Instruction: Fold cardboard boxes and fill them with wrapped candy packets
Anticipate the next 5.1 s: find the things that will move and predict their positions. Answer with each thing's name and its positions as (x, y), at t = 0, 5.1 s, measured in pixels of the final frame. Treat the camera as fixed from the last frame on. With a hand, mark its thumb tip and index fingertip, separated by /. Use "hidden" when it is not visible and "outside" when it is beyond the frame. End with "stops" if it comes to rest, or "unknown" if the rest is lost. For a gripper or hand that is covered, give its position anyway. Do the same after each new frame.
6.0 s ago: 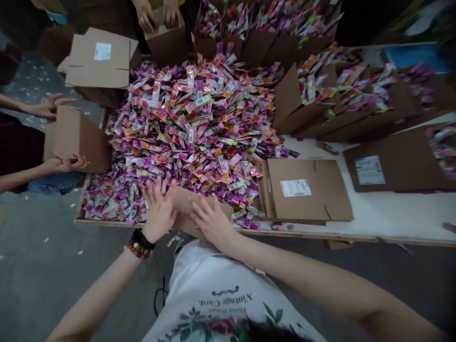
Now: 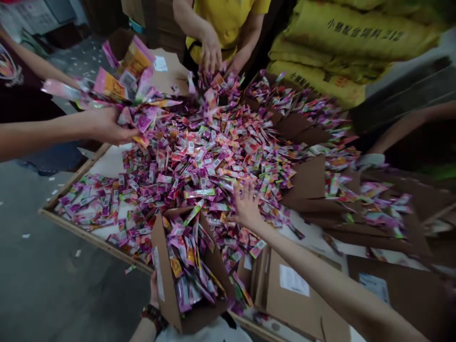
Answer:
brown cardboard box: (191, 271) (358, 277)
right hand: (226, 216)/(228, 185) outside

